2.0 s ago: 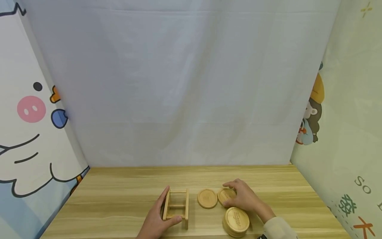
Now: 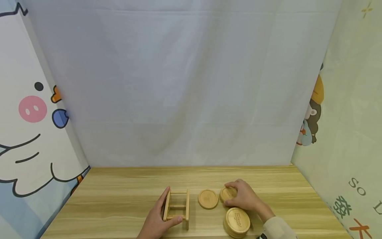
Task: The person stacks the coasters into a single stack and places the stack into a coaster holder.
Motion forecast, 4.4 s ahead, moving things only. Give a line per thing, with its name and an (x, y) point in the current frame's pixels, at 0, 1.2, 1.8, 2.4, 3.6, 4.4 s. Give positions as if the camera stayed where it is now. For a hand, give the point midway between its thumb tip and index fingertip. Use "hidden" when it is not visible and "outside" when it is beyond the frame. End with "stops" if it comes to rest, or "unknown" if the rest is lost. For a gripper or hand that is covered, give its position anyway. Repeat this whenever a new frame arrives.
round wooden coaster: (229, 195) (233, 190) (232, 190) (234, 193) (236, 203) (238, 209)
right hand: (220, 190) (224, 185) (223, 185) (224, 188) (225, 196) (226, 202)

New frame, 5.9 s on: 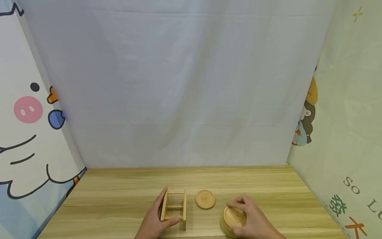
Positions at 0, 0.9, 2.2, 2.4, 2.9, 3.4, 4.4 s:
right hand: (223, 209) (223, 209) (210, 202) (207, 199) (203, 192) (199, 189) (195, 191)

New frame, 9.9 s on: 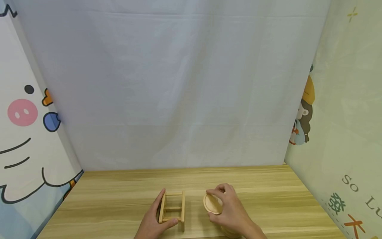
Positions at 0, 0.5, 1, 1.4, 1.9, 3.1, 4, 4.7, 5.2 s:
round wooden coaster: (213, 204) (217, 206) (223, 208) (228, 211) (233, 213) (235, 217) stops
left hand: (170, 196) (170, 196) (170, 196) (171, 196) (170, 196) (171, 196) (170, 196) (162, 186) (182, 190)
right hand: (204, 198) (208, 200) (213, 202) (218, 204) (222, 206) (222, 209) (228, 215) stops

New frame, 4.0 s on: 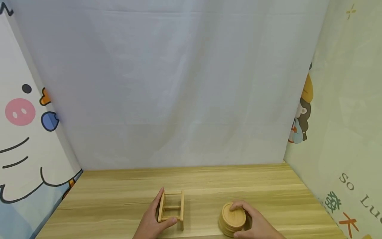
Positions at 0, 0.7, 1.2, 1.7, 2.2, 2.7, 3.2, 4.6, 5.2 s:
left hand: (169, 195) (161, 185) (181, 189) (211, 198) (222, 204) (224, 207) (225, 208) (220, 203) (216, 202)
right hand: (227, 213) (226, 214) (226, 215) (226, 214) (226, 213) (226, 212) (226, 213) (224, 211) (223, 205)

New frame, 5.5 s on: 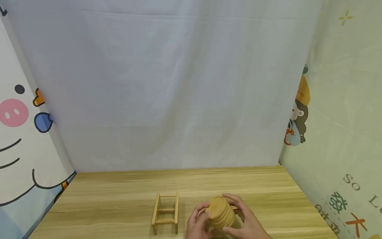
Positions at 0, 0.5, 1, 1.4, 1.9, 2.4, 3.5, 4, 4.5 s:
stack of wooden coasters: (221, 213) (222, 209) (224, 211) (226, 212) (227, 212) (227, 214) (199, 200) (181, 196) (171, 196)
left hand: (208, 202) (207, 199) (211, 201) (212, 202) (213, 201) (214, 202) (184, 187) (169, 183) (159, 184)
right hand: (218, 203) (218, 200) (218, 201) (219, 201) (218, 201) (218, 202) (193, 188) (177, 187) (166, 187)

